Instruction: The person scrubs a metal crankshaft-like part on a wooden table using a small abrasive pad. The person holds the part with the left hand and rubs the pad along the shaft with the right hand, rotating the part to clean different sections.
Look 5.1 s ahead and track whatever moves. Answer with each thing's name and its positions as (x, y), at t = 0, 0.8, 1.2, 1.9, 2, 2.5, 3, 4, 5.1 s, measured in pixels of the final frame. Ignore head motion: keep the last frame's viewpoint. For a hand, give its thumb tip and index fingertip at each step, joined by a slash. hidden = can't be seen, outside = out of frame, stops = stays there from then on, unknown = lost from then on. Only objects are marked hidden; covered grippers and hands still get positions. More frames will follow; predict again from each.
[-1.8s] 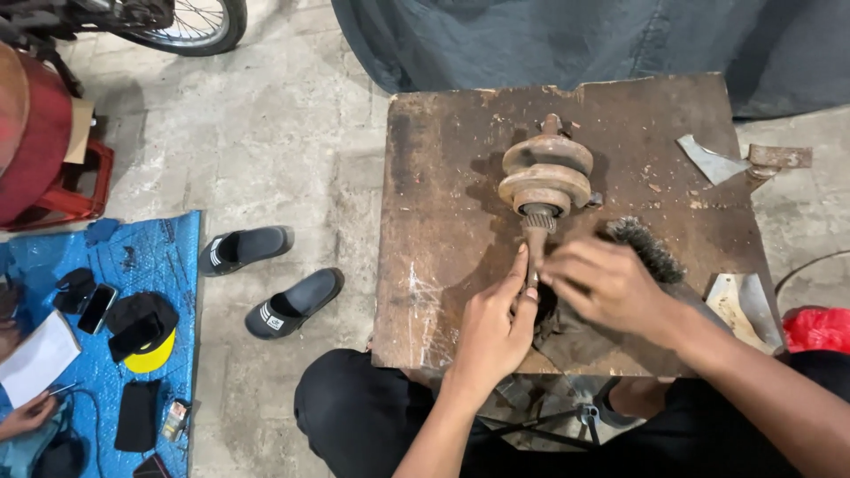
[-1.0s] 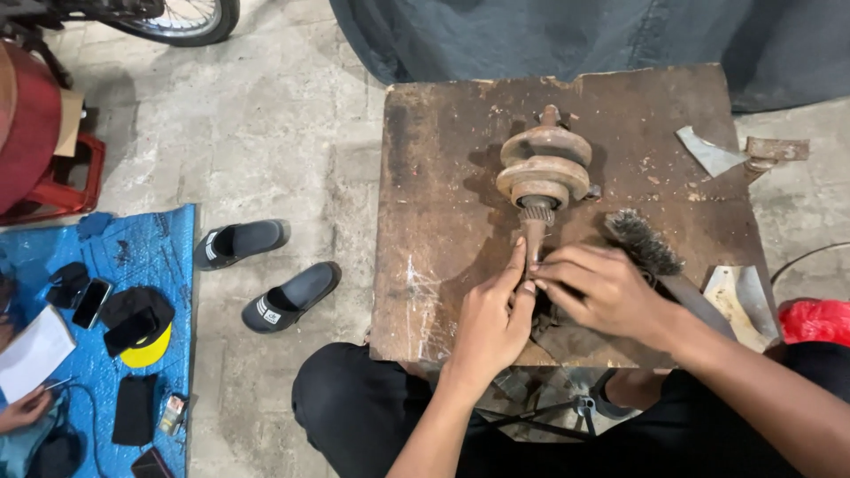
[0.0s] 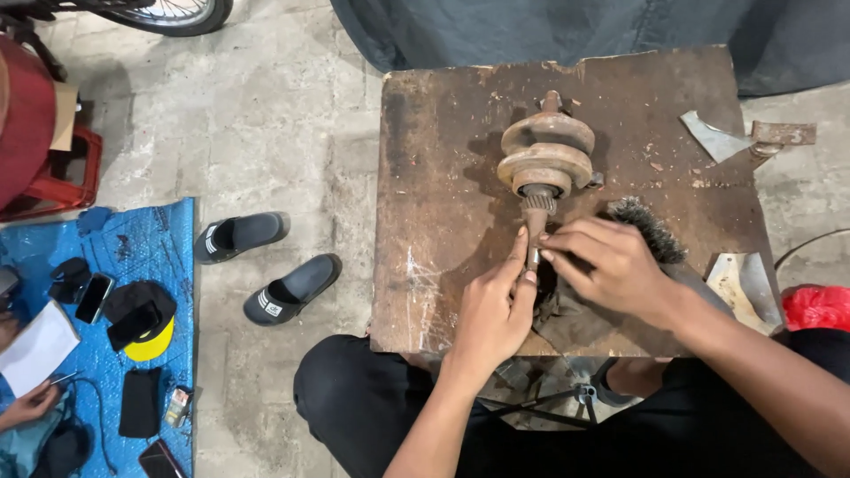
small abrasive pad: (542, 246) (540, 253) (540, 252) (535, 264) (541, 249) (538, 266) (538, 269) (540, 252) (540, 254)
right hand: (547, 252)/(544, 250) (546, 259)/(541, 256) (545, 258)/(540, 255) (542, 270)/(539, 269) (544, 254)/(542, 251) (545, 270)/(542, 267) (543, 274)/(542, 272) (548, 260)/(548, 260) (545, 263)/(545, 263)

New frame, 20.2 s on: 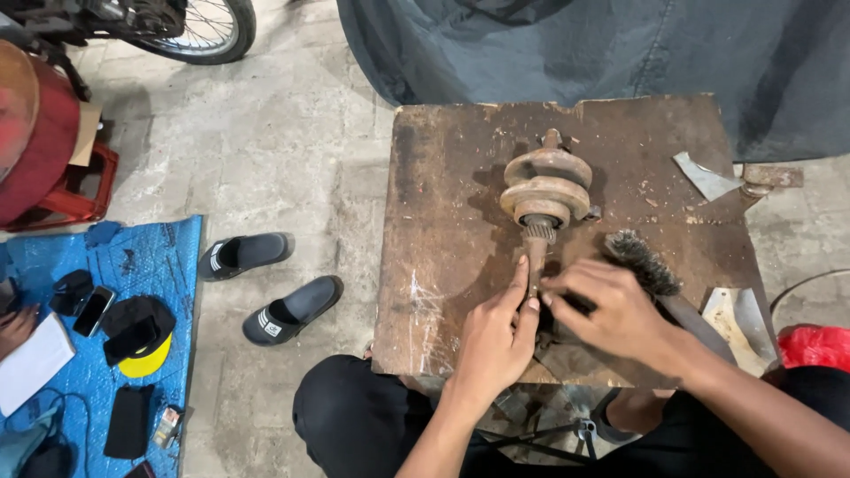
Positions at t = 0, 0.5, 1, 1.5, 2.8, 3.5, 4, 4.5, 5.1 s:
left hand: (533, 303)/(528, 259) (532, 302)/(527, 258) (535, 301)/(528, 256) (537, 304)/(527, 257) (543, 311)/(523, 255) (544, 311)/(524, 256) stops

